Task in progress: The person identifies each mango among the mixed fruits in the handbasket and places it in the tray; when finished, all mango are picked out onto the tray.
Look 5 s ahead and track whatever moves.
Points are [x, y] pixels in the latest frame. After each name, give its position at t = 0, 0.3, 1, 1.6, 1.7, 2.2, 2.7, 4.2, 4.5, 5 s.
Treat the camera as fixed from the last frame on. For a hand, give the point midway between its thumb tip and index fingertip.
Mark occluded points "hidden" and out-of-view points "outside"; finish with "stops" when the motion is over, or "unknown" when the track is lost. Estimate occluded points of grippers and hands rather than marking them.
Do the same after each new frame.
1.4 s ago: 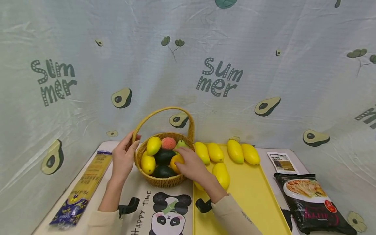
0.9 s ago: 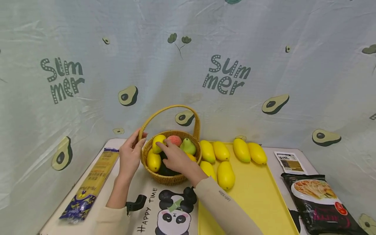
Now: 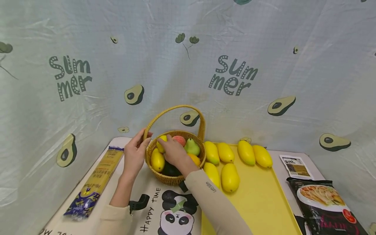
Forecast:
yellow mango: [162, 143] [162, 145] [166, 147] [177, 147] [182, 147] [213, 149] [243, 160] [245, 174] stops
right hand: [158, 145] [158, 146] [166, 147] [178, 147] [183, 147] [214, 150] [244, 161] [240, 175] [222, 165] [177, 160]

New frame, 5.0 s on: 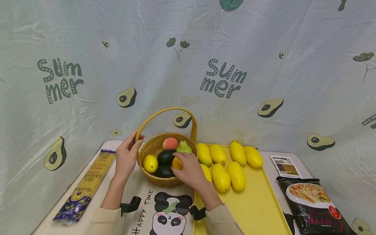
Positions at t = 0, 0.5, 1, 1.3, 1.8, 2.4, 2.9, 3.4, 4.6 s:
yellow mango: [150, 164] [150, 164] [150, 164] [152, 163] [154, 163] [169, 164] [194, 166] [175, 207] [178, 203]
right hand: [170, 162] [147, 164] [146, 165] [148, 163] [152, 162] [169, 163] [197, 166] [189, 184] [175, 203]

